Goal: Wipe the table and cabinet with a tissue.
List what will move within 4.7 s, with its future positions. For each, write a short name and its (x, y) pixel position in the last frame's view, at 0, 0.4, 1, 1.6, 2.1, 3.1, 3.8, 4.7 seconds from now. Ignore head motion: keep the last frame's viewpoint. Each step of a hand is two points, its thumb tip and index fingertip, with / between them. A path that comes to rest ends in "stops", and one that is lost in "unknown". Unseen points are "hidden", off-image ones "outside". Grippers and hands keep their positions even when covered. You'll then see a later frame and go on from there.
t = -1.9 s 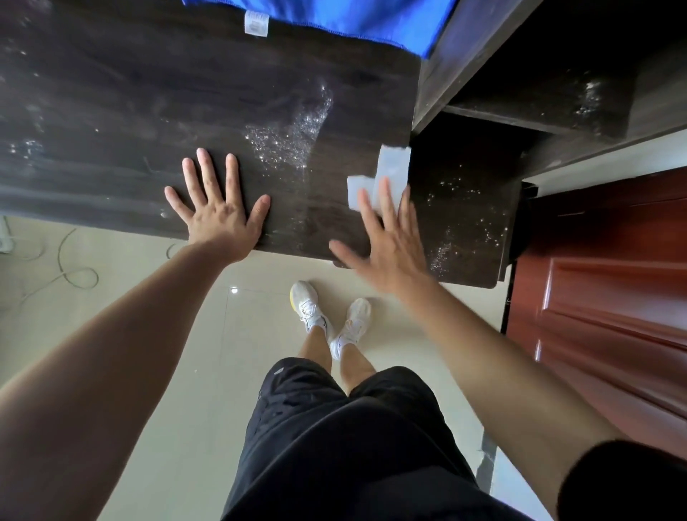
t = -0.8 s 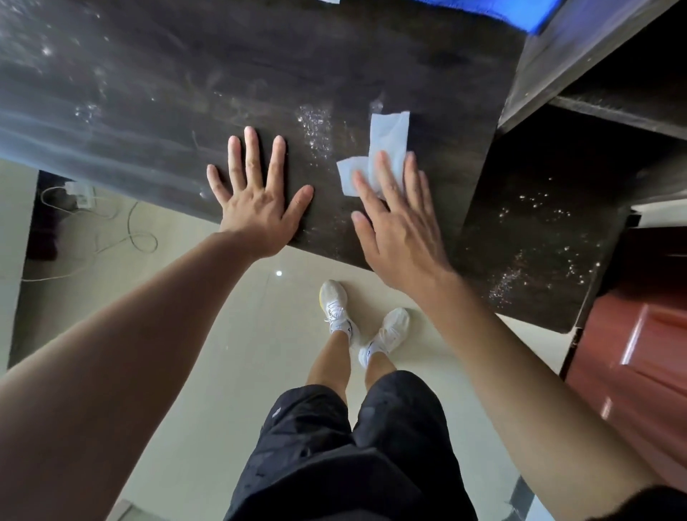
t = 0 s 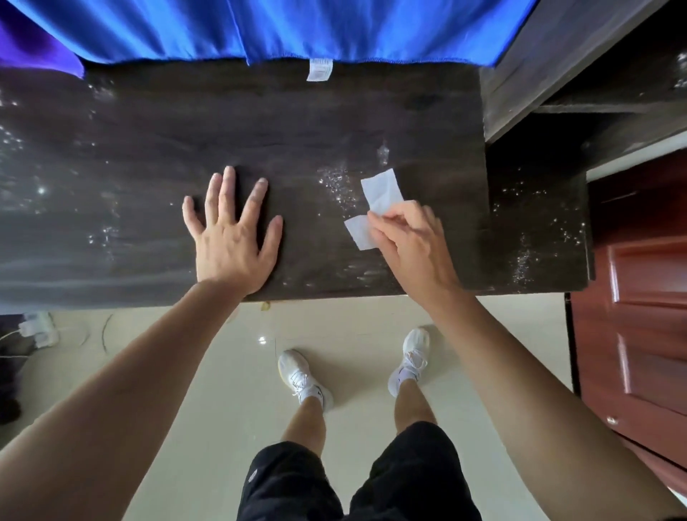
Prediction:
white wet tissue: (378, 207) (348, 155) (340, 160) (295, 127) (425, 121) (304, 265) (462, 171) (215, 249)
left hand: (276, 217)/(257, 185) (276, 217)/(250, 181) (265, 216)/(247, 180) (263, 220)/(245, 179) (273, 216)/(246, 180) (208, 238)/(189, 203) (218, 256)/(204, 227) (62, 231)/(30, 205)
right hand: (377, 230)/(372, 213) (339, 177)/(340, 159) (324, 182)/(334, 172) (295, 154)/(297, 139) (404, 147)/(410, 134) (296, 291)/(297, 279) (438, 185)/(451, 168) (212, 279)/(214, 262)

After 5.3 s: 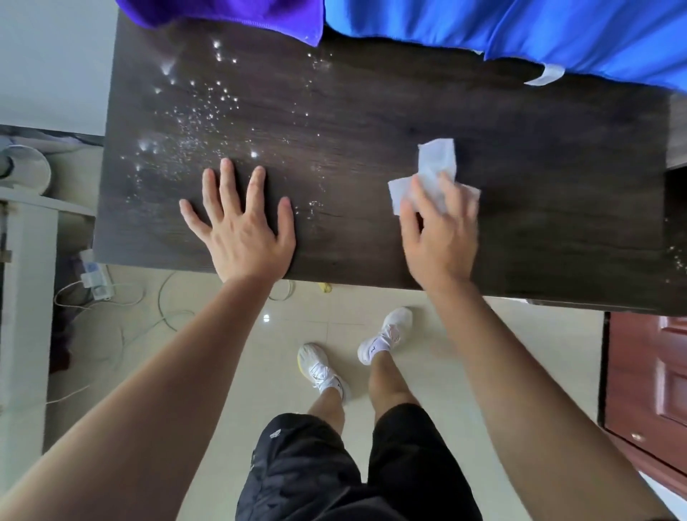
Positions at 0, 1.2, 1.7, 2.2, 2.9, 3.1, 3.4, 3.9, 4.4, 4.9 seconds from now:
white wet tissue: (434, 178) (365, 128) (307, 179) (281, 220) (218, 151) (306, 157) (296, 116) (261, 164) (154, 97) (137, 77)
left hand: (280, 200)/(254, 172) (277, 201)/(251, 173) (281, 203)/(261, 168) (188, 229)/(174, 187) (186, 229)/(172, 188) (184, 227)/(171, 187) (185, 227)/(169, 183) (163, 203)/(127, 154) (159, 197)/(117, 150) (160, 197)/(118, 151)
right hand: (416, 198)/(418, 184) (372, 160)/(359, 139) (306, 223)/(303, 194) (267, 252)/(272, 229) (218, 188)/(219, 170) (299, 188)/(302, 169) (283, 147)/(286, 127) (258, 198)/(256, 176) (163, 134)/(157, 117) (145, 114)/(140, 96)

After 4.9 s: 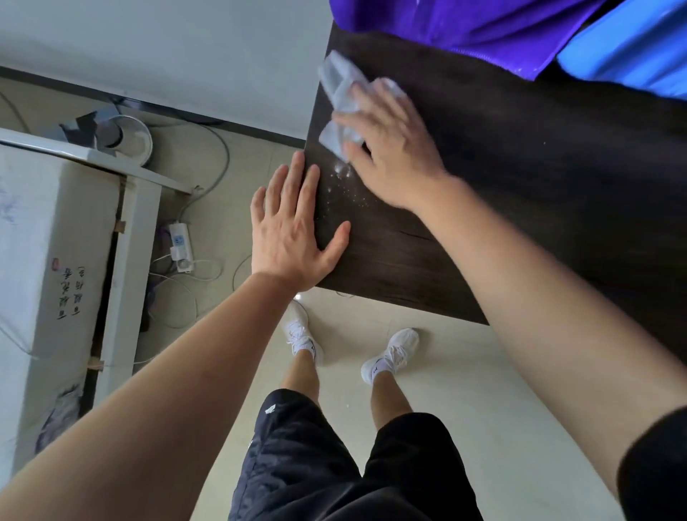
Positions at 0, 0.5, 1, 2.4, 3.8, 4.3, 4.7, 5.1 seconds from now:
white wet tissue: (348, 101) (354, 84) (558, 130) (358, 100) (378, 258) (347, 260) (635, 322) outside
left hand: (345, 221)/(309, 170) (345, 220)/(310, 168) (346, 220)/(311, 168) (318, 257)/(283, 206) (330, 145)/(309, 97) (349, 176)/(335, 128) (536, 264)/(539, 218) (665, 311)/(668, 268)
right hand: (350, 139)/(339, 116) (347, 123)/(340, 96) (525, 156)/(534, 134) (342, 134)/(349, 106) (374, 291)/(376, 263) (351, 293)/(342, 269) (606, 341)/(617, 318) outside

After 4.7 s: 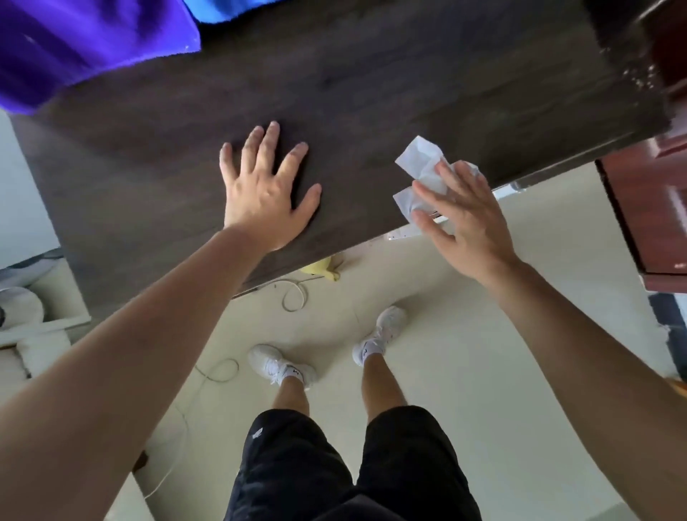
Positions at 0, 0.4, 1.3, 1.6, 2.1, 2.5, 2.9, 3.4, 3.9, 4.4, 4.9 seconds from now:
white wet tissue: (427, 178) (554, 95) (602, 94) (636, 91) (651, 95) (632, 101) (630, 71) (620, 50) (636, 88) (596, 75) (569, 45)
left hand: (315, 188)/(297, 149) (445, 154)/(429, 118) (552, 97)/(531, 64) (594, 82)/(575, 48) (648, 119)/(628, 97) (597, 146)/(582, 127) stops
right hand: (418, 209)/(419, 184) (538, 119)/(539, 100) (599, 127)/(596, 107) (647, 104)/(635, 93) (664, 102)/(644, 96) (638, 123)/(621, 109) (636, 91)/(619, 82) (621, 72)/(610, 66) (634, 113)/(640, 77) (606, 97)/(590, 73) (572, 70)/(557, 47)

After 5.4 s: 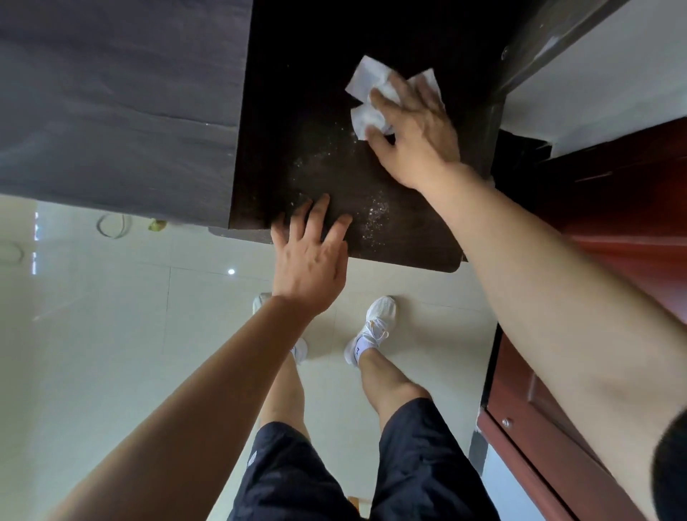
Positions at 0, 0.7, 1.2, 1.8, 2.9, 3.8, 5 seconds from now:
white wet tissue: (382, 95) (312, 81) (354, 160) (339, 222) (321, 222) (420, 233) (357, 235)
left hand: (338, 244)/(338, 219) (316, 268)/(327, 230) (286, 284)/(292, 252) (284, 290)/(276, 246) (263, 291)/(253, 241) (263, 289)/(260, 237) (268, 291)/(264, 234)
right hand: (370, 131)/(374, 93) (298, 115)/(291, 73) (349, 194)/(347, 158) (342, 246)/(332, 225) (321, 250)/(312, 227) (395, 252)/(412, 234) (353, 245)/(363, 244)

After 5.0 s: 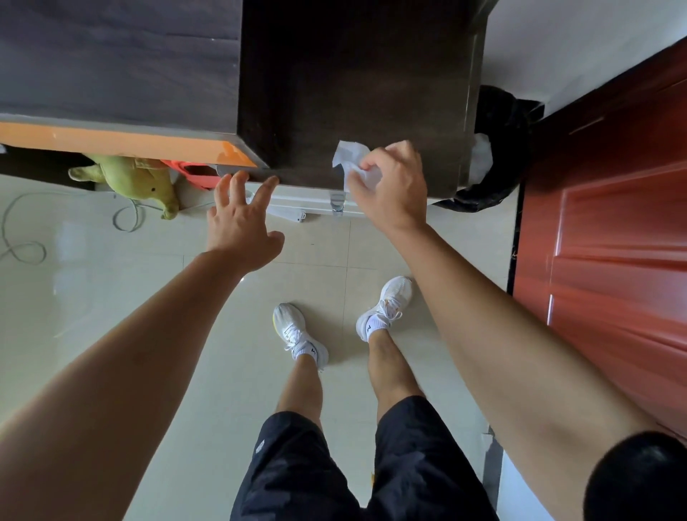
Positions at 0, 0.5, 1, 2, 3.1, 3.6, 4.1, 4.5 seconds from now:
white wet tissue: (356, 164) (482, 11) outside outside outside outside outside outside
left hand: (277, 232)/(270, 176) (274, 117)/(279, 29) outside (257, 10)/outside (258, 15)/outside (256, 23)/outside stops
right hand: (354, 174)/(363, 174) (480, 44)/(493, 41) outside outside outside outside outside outside

